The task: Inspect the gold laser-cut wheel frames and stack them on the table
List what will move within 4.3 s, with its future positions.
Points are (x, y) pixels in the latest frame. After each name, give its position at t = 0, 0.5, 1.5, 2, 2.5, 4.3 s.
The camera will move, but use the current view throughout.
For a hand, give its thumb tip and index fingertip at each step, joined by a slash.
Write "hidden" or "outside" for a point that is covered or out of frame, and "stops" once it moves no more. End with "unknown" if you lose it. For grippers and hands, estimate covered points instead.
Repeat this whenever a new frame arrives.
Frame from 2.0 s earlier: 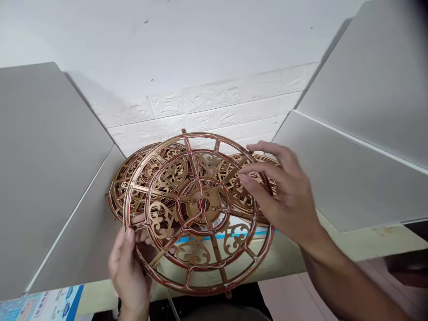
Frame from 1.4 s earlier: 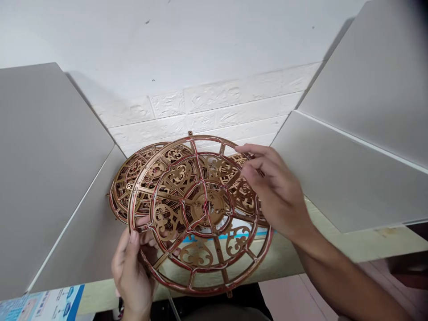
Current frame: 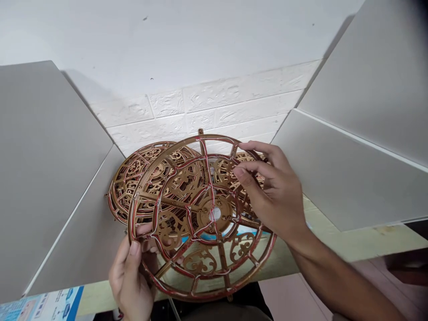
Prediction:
gold wheel frame with red wiring and rim tabs: (212, 211) (214, 214) (215, 214) (217, 213) (216, 213) (202, 206)
left hand: (138, 238)/(143, 227) (136, 242)/(142, 229) (138, 239)/(148, 227) (141, 240)/(143, 228) (139, 239)/(147, 227) (133, 224)/(138, 217)
right hand: (234, 168)/(233, 173) (236, 184)/(234, 190) (248, 160)/(244, 174) (226, 171)/(224, 178) (247, 159)/(243, 172) (309, 218)/(315, 219)

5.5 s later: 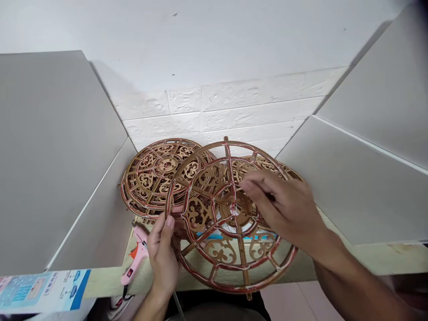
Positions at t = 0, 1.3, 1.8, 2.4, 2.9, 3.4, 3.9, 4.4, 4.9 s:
gold wheel frame with red wiring and rim tabs: (234, 210) (228, 179) (233, 166) (225, 165) (212, 162) (203, 160) (220, 168) (233, 181) (248, 200)
left hand: (174, 215)/(179, 208) (171, 204)/(173, 195) (168, 201)/(168, 188) (176, 206)/(172, 191) (166, 204)/(162, 189) (166, 207)/(159, 190) (166, 210)/(165, 196) (172, 208)/(176, 200) (187, 213)/(188, 205)
right hand: (242, 181)/(244, 191) (248, 260)/(243, 273) (220, 253)/(225, 270) (235, 219)/(222, 226) (248, 231)/(246, 232) (242, 213)/(235, 202) (235, 207)/(235, 217) (261, 206)/(257, 203) (256, 211)/(251, 215)

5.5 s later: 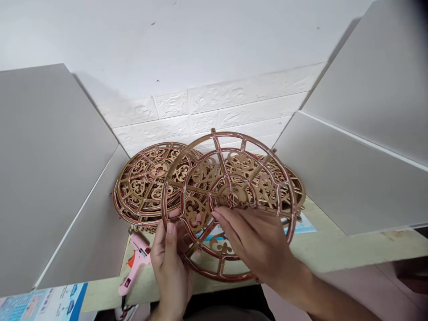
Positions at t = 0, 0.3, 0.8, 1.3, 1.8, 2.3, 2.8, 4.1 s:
gold wheel frame with red wiring and rim tabs: (231, 201) (228, 200) (222, 202) (208, 195) (202, 194) (192, 187) (199, 181) (167, 164)
left hand: (176, 218)/(177, 211) (173, 216)/(173, 207) (160, 220)/(158, 211) (151, 217)/(151, 209) (138, 217)/(144, 209) (130, 222)/(141, 208) (144, 215)/(147, 204) (115, 232)/(116, 228)
right hand: (220, 212)/(215, 217) (218, 211)/(215, 218) (275, 176)/(278, 165) (303, 181)/(306, 169) (273, 196)/(266, 194) (292, 195)/(302, 180) (257, 203)/(251, 180) (207, 174)/(212, 164)

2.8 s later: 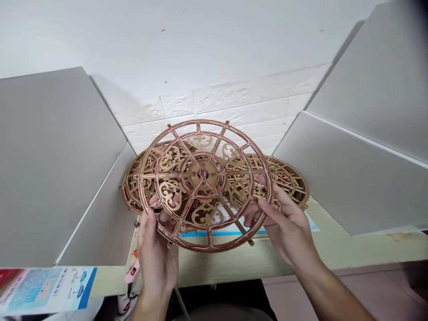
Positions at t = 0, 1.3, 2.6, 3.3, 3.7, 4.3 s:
gold wheel frame with red wiring and rim tabs: (203, 175) (174, 159) (167, 169) stops
left hand: (152, 204)/(155, 195) (125, 220)/(125, 217) (136, 212)/(131, 210) (134, 224)/(129, 220) (140, 222)/(135, 218) (139, 228)/(134, 224)
right hand: (258, 196)/(253, 176) (211, 168)/(216, 160) (254, 202)/(252, 203) (258, 200)/(254, 203) (234, 207)/(230, 211) (211, 205)/(213, 212)

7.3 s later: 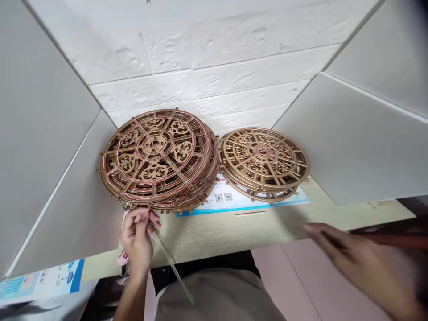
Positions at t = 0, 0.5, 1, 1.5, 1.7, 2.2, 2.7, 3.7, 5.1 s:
gold wheel frame with smooth rim: (264, 153) (264, 153) (264, 153) (264, 153) (264, 153) (264, 153) (264, 153) (264, 153) (364, 59)
left hand: (146, 211)/(146, 211) (143, 221)/(144, 220) (153, 217)/(155, 215) (160, 214)/(161, 214) (158, 217)/(159, 215) (156, 221)/(156, 218) (156, 221)/(156, 218) (161, 220)/(163, 220) (164, 235)/(176, 215)
right hand: (290, 231)/(287, 231) (192, 206)/(195, 212) (235, 205)/(231, 216) (281, 207)/(281, 204) (222, 203)/(216, 200) (204, 199)/(202, 204) (215, 185)/(215, 190) (311, 173)/(319, 175) outside

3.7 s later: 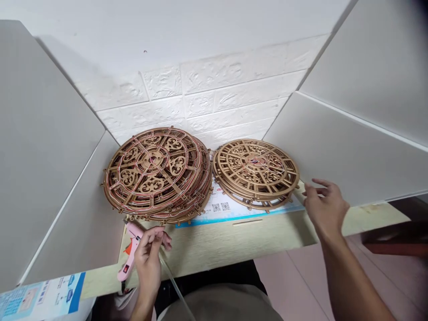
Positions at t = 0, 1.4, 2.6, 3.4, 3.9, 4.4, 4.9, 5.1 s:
gold wheel frame with smooth rim: (256, 162) (310, 91) (193, 120) (182, 113) (194, 102) (191, 95) (168, 113) (140, 116)
left hand: (160, 231)/(163, 230) (161, 241)/(173, 224) (146, 153)/(155, 145) (132, 130)/(140, 135) (135, 145)/(117, 125) (128, 147)/(120, 130) (130, 151)/(132, 132) (96, 155)/(105, 129)
right hand: (301, 181)/(309, 183) (388, 145)/(413, 144) (269, 147)/(247, 151) (254, 98)/(233, 114) (252, 96)/(246, 106) (248, 104)/(244, 111) (244, 105)/(230, 111) (291, 89)/(276, 128)

